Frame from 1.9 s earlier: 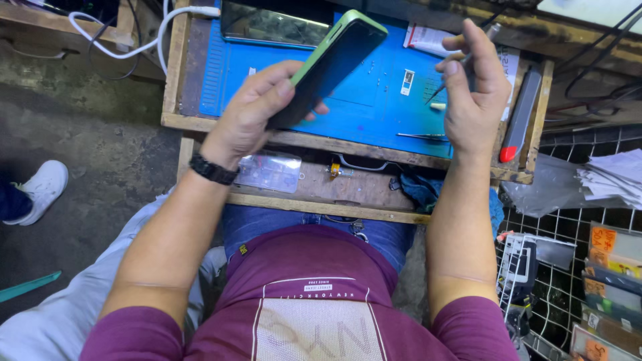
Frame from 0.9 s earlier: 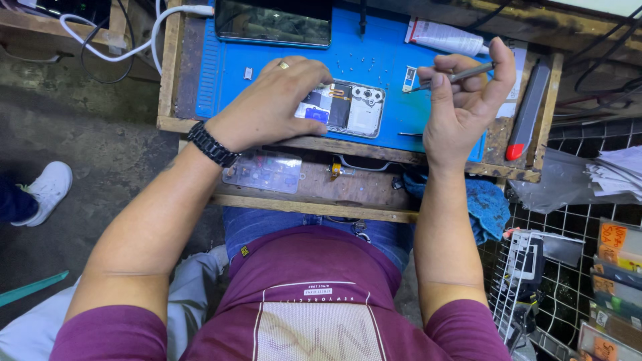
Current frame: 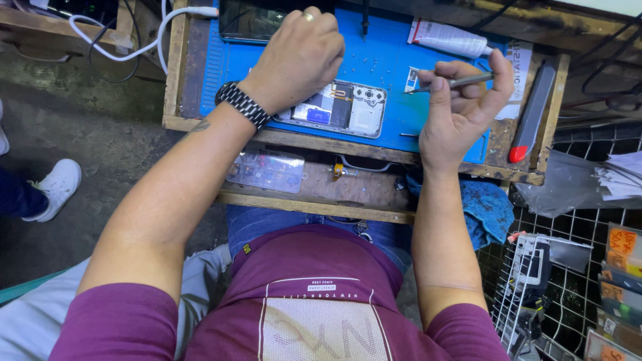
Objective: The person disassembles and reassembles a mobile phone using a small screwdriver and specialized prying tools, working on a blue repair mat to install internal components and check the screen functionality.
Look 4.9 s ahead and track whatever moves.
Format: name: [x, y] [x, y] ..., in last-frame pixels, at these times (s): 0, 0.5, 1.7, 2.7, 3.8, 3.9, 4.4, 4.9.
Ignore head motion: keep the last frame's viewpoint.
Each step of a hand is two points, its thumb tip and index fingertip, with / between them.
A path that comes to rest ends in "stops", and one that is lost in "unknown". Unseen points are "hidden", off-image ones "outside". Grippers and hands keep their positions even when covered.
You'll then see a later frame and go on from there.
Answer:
small silver screwdriver: [453, 83] [364, 66] [317, 63] [298, 69] hidden hidden hidden hidden
left hand: [339, 55]/[331, 58] [287, 88]/[289, 93] [279, 93]/[278, 93] [268, 95]/[281, 88] [283, 127]/[278, 98] [280, 125]/[276, 99] [283, 127]/[277, 100] [291, 141]/[277, 97]
right hand: [437, 77]/[491, 59] [352, 71]/[407, 32] [305, 68]/[333, 31] [287, 74]/[294, 42] [282, 73]/[305, 62] [272, 78]/[280, 59] [285, 81]/[287, 59] [287, 84]/[291, 60]

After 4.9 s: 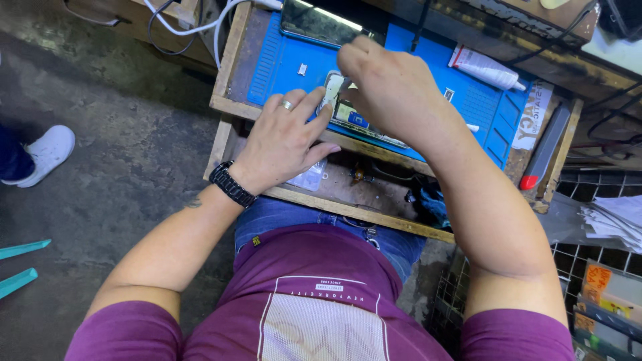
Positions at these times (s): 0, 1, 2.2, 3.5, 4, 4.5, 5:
small silver screwdriver: hidden [427, 47] [448, 97] [376, 76] [355, 75] [349, 77] hidden
left hand: [334, 150]/[329, 106] [331, 149]/[328, 105] [327, 64]/[325, 59] [331, 95]/[328, 92] [320, 93]/[333, 89] [316, 95]/[334, 89] [326, 139]/[326, 114]
right hand: [344, 95]/[354, 74] [416, 59]/[436, 54] [429, 99]/[484, 82] [363, 86]/[397, 50] [347, 84]/[362, 49] [341, 84]/[349, 67] [332, 72]/[355, 62]

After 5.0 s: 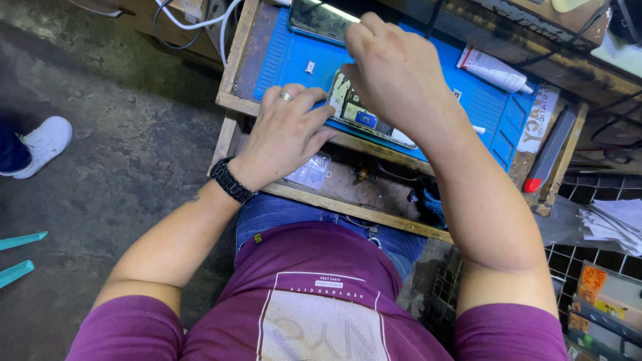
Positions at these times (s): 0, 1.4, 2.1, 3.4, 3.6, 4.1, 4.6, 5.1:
small silver screwdriver: hidden hidden [425, 49] [414, 73] [395, 77] [391, 79] [389, 81] [368, 79]
left hand: [332, 137]/[332, 111] [331, 135]/[333, 111] [332, 135]/[336, 109] [338, 84]/[338, 87] [334, 83]/[337, 89] [335, 85]/[332, 86] [334, 86]/[331, 88] [327, 96]/[334, 93]
right hand: [341, 70]/[365, 60] [340, 79]/[356, 63] [422, 60]/[428, 44] [396, 81]/[450, 58] [381, 86]/[428, 62] [377, 88]/[420, 64] [375, 90]/[417, 65] [358, 87]/[384, 55]

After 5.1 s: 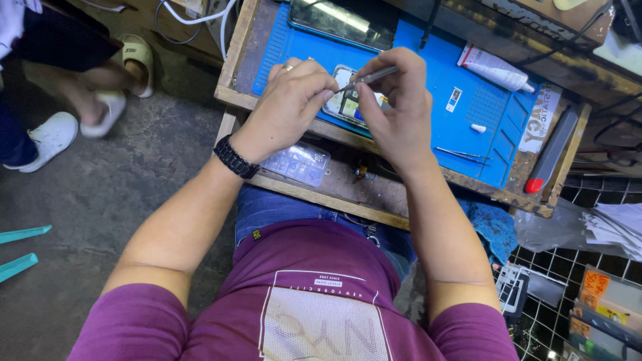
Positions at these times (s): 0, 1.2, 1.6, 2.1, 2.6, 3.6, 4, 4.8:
small silver screwdriver: [367, 79] hidden hidden hidden hidden [514, 98] [512, 124] [492, 128]
left hand: [328, 96]/[335, 94] [334, 142]/[334, 114] [331, 144]/[333, 114] [330, 141]/[334, 113] [332, 143]/[335, 112] [352, 132]/[338, 114] [405, 71]/[397, 75] [405, 84]/[394, 88]
right hand: [358, 88]/[383, 56] [337, 81]/[359, 75] [334, 78]/[357, 72] [334, 83]/[358, 74] [343, 86]/[355, 72] [509, 98]/[530, 95] [506, 123]/[527, 126] [482, 126]/[505, 129]

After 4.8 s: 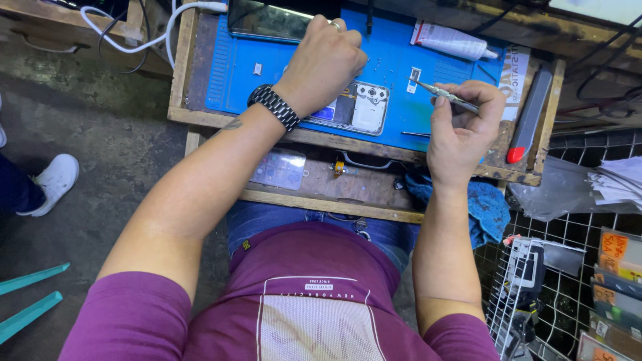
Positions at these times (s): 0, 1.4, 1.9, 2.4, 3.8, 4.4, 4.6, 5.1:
small silver screwdriver: [449, 97] [341, 86] [327, 91] [310, 86] hidden hidden hidden hidden
left hand: [359, 68]/[349, 73] [278, 99]/[266, 74] [275, 102]/[265, 78] [277, 106]/[272, 89] [275, 118]/[270, 79] stops
right hand: [439, 97]/[461, 96] [330, 95]/[372, 67] [319, 99]/[354, 67] [305, 97]/[321, 67] [276, 96]/[294, 87] [272, 100]/[281, 87] stops

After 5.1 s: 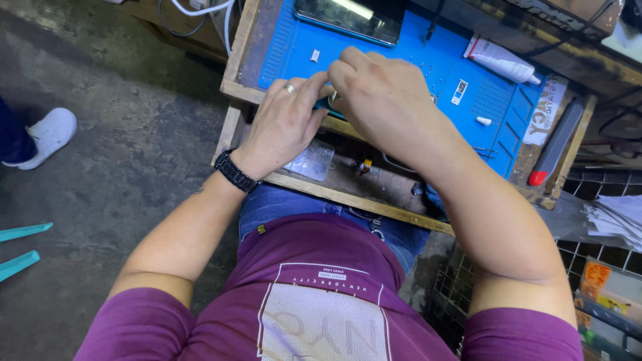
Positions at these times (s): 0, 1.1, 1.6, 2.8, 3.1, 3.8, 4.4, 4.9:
small silver screwdriver: hidden [508, 105] [498, 134] [420, 90] [405, 84] [367, 87] hidden hidden
left hand: [324, 114]/[327, 70] [365, 79]/[370, 75] [408, 73]/[398, 74] [357, 86]/[363, 90] [352, 83]/[356, 89] [327, 104]/[346, 95] [327, 106]/[343, 74] [326, 103]/[340, 70]
right hand: [333, 93]/[346, 86] [500, 106]/[518, 108] [493, 134]/[508, 139] [408, 97]/[458, 77] [395, 91]/[434, 67] [360, 94]/[373, 67] [347, 89]/[374, 82] [348, 85]/[371, 81]

